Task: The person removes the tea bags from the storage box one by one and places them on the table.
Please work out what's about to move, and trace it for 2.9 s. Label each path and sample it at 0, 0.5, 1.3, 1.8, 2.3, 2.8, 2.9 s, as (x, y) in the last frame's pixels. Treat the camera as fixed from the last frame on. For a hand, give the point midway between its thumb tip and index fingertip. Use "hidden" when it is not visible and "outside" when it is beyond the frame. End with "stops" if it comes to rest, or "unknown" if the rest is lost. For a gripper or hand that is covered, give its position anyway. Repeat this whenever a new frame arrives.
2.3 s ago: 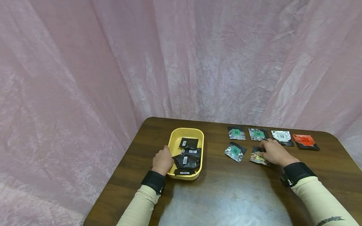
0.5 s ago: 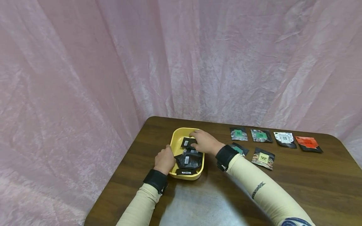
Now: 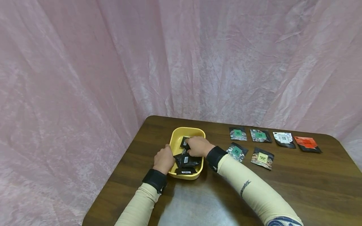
red tea bag with pink label: (186, 143) (186, 143) (186, 143) (188, 137) (195, 130) (216, 128) (221, 129)
right hand: (185, 147) (187, 148) (187, 145) (187, 138) (195, 131) (214, 128) (218, 128)

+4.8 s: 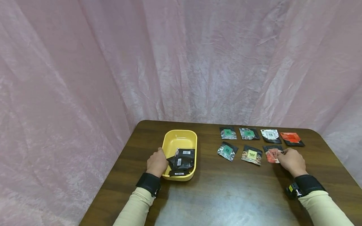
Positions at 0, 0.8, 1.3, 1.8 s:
right hand: (279, 153) (280, 153) (280, 152) (261, 137)

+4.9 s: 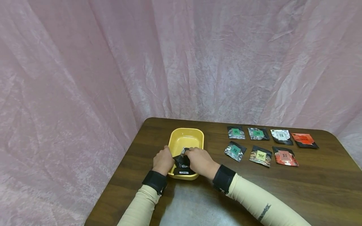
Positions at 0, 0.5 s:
dark green tea bag: (186, 156) (191, 143)
right hand: (187, 158) (190, 145)

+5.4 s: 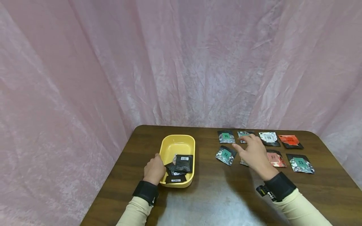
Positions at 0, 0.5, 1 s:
right hand: (234, 142) (196, 144) (181, 149)

